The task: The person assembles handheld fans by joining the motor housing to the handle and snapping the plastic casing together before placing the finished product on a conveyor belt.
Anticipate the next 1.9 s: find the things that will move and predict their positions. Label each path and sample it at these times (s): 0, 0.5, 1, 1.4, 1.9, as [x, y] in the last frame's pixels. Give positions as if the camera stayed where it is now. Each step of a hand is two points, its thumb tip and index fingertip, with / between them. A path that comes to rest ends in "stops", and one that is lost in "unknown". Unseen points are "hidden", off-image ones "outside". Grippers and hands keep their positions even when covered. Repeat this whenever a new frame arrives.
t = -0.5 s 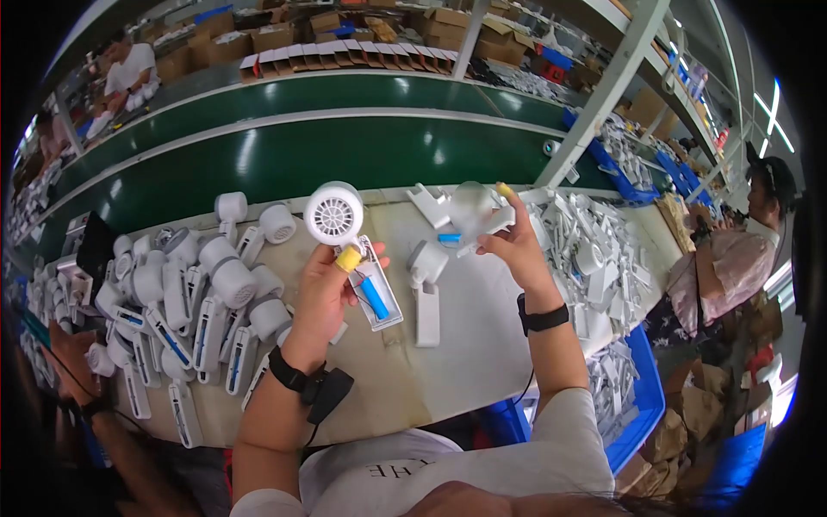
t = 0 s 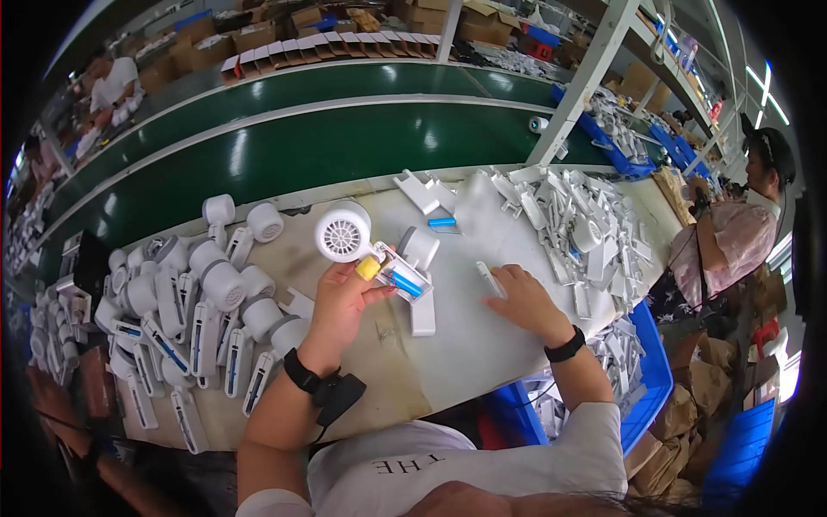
white handheld fan with open handle and blue battery: [370, 255] [356, 253] [351, 257] [345, 250] [343, 258]
white plastic handle cover: [490, 279] [474, 239] [394, 300] [421, 249] [384, 269]
left hand: [368, 262]/[378, 245] [360, 261]/[366, 241] [365, 278]/[363, 247] [348, 260]/[353, 237] [345, 265]/[347, 244]
right hand: [491, 306]/[494, 277] [449, 261]/[435, 241] [407, 304]/[394, 274] [409, 283]/[417, 231] [391, 289]/[392, 243]

